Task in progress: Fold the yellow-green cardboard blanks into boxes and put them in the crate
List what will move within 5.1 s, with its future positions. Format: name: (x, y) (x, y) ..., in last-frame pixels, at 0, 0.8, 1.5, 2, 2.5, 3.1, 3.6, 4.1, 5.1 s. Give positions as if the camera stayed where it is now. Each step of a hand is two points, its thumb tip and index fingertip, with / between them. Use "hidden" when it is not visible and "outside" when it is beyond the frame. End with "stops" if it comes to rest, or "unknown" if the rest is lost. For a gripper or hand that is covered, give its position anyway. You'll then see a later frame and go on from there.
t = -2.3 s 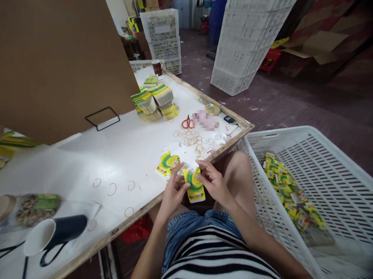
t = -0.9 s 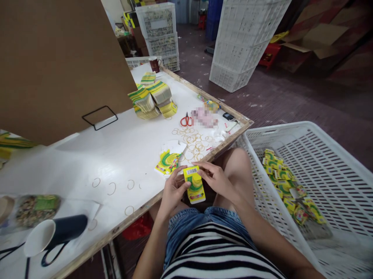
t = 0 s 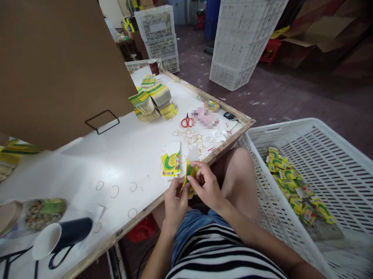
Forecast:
yellow-green cardboard box blank: (190, 172) (196, 184) (202, 190) (199, 186) (203, 188) (298, 173) hidden hidden hidden
yellow-green cardboard box blank: (171, 160) (171, 160) (171, 160) (171, 160) (171, 160) (170, 160) (199, 182) (196, 191) (197, 183)
left hand: (190, 184)/(190, 184) (194, 181)/(194, 177) (199, 191)/(190, 170) (199, 186)/(196, 170) (204, 187)/(199, 172) (167, 170)/(165, 167) (200, 194)/(203, 184) (195, 188)/(200, 181) (195, 181)/(190, 174)
right hand: (191, 176)/(191, 164) (199, 174)/(200, 168) (204, 171)/(200, 163) (201, 179)/(198, 170) (204, 174)/(200, 172) (216, 168)/(218, 165) (201, 177)/(204, 172) (199, 181)/(199, 174) (202, 175)/(200, 174)

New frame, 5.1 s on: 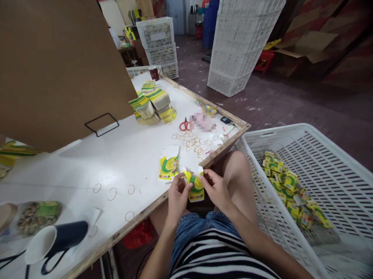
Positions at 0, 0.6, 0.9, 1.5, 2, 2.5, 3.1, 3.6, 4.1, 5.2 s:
yellow-green cardboard box blank: (195, 184) (200, 197) (197, 191) (196, 190) (198, 190) (292, 168) hidden hidden hidden hidden
yellow-green cardboard box blank: (169, 164) (169, 164) (169, 164) (169, 164) (169, 164) (167, 165) (195, 182) (192, 183) (189, 173) (199, 192)
left hand: (193, 183)/(188, 176) (197, 196)/(188, 182) (194, 189)/(188, 176) (194, 188)/(187, 174) (198, 186)/(191, 174) (163, 174)/(161, 170) (192, 189)/(198, 181) (190, 180)/(192, 175) (187, 181)/(185, 175) (197, 195)/(190, 177)
right hand: (200, 177)/(198, 176) (200, 180)/(200, 184) (203, 175)/(198, 176) (197, 184)/(193, 173) (199, 178)/(198, 175) (227, 166)/(229, 169) (195, 182)/(199, 175) (197, 180)/(201, 167) (195, 181)/(189, 174) (201, 181)/(197, 178)

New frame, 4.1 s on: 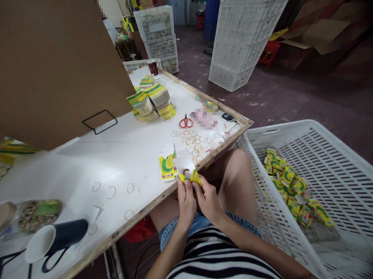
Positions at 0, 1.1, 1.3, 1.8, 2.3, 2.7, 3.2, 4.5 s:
yellow-green cardboard box blank: (188, 173) (198, 193) (200, 196) (197, 189) (197, 190) (202, 191) (309, 174) hidden
yellow-green cardboard box blank: (167, 164) (167, 164) (167, 164) (167, 164) (167, 164) (167, 164) (170, 161) (185, 190)
left hand: (186, 180)/(185, 174) (196, 196)/(189, 177) (197, 198)/(188, 179) (195, 191)/(192, 174) (197, 192)/(191, 174) (199, 188)/(193, 171) (169, 173)/(165, 170) (182, 184)/(184, 175)
right hand: (194, 181)/(188, 174) (200, 182)/(197, 178) (200, 178)/(199, 182) (198, 184)/(193, 173) (199, 183)/(196, 173) (204, 175)/(203, 171) (212, 170)/(215, 167) (191, 180)/(192, 169)

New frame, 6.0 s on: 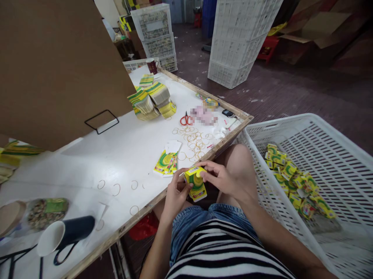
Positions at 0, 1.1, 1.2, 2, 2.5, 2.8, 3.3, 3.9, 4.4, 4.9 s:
yellow-green cardboard box blank: (196, 184) (261, 136) (293, 137) hidden hidden hidden hidden hidden hidden hidden
yellow-green cardboard box blank: (168, 160) (169, 158) (168, 158) (193, 180) (195, 181) (197, 187) (201, 190) (199, 185) (201, 185) (329, 155)
left hand: (194, 184)/(188, 171) (171, 165)/(161, 156) (165, 166)/(157, 160) (189, 182)/(197, 176) (193, 178)/(187, 170) (195, 187)/(189, 170) (199, 190)/(193, 173) (198, 186)/(193, 171) (200, 185)/(193, 171) (170, 168)/(162, 164)
right hand: (199, 173)/(195, 167) (258, 149)/(257, 148) (249, 148)/(247, 150) (192, 178)/(195, 169) (198, 173)/(199, 176) (201, 176)/(198, 168) (203, 174)/(197, 168) (200, 181)/(198, 170) (202, 175)/(199, 171) (236, 155)/(236, 155)

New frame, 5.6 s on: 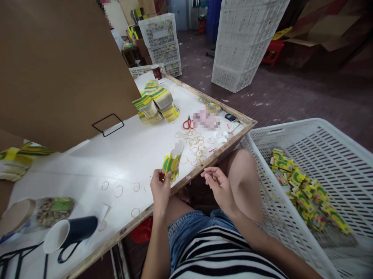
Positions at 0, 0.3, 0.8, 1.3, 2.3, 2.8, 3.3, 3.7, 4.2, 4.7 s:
yellow-green cardboard box blank: (172, 163) (195, 177) (199, 192) (197, 188) (203, 189) (204, 189) (208, 181) (302, 160) hidden hidden
yellow-green cardboard box blank: hidden (171, 164) (171, 164) (171, 164) (171, 164) (171, 164) (171, 164) (173, 163) (174, 168) (190, 184)
left hand: (169, 172)/(168, 175) (197, 186)/(190, 190) (196, 191)/(206, 187) (195, 182)/(195, 175) (201, 189)/(196, 176) (203, 189)/(198, 173) (199, 181)/(193, 170) (168, 172)/(162, 169) (173, 177)/(171, 180) (190, 197)/(186, 200)
right hand: (205, 175)/(204, 171) (197, 180)/(198, 169) (194, 182)/(198, 176) (200, 177)/(201, 182) (211, 178)/(204, 178) (206, 182)/(203, 173) (221, 168)/(223, 165) (232, 166)/(233, 169) (201, 176)/(201, 167) (192, 185)/(193, 170)

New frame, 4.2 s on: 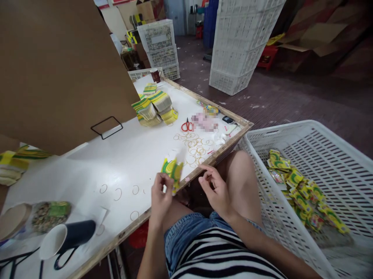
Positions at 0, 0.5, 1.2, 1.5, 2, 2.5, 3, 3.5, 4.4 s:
yellow-green cardboard box blank: (173, 170) (188, 185) (192, 191) (195, 187) (200, 197) (198, 193) (196, 191) (198, 191) hidden
left hand: (172, 180)/(170, 182) (189, 199)/(185, 202) (191, 187)/(193, 181) (194, 189)/(182, 171) (198, 198)/(190, 177) (198, 193)/(195, 178) (197, 191)/(193, 176) (198, 190)/(191, 175) (163, 172)/(161, 175)
right hand: (199, 178)/(199, 169) (191, 186)/(191, 171) (197, 183)/(197, 178) (200, 180)/(201, 168) (203, 179)/(199, 171) (201, 185)/(198, 178) (198, 187)/(196, 176) (202, 179)/(198, 173) (208, 172)/(209, 167)

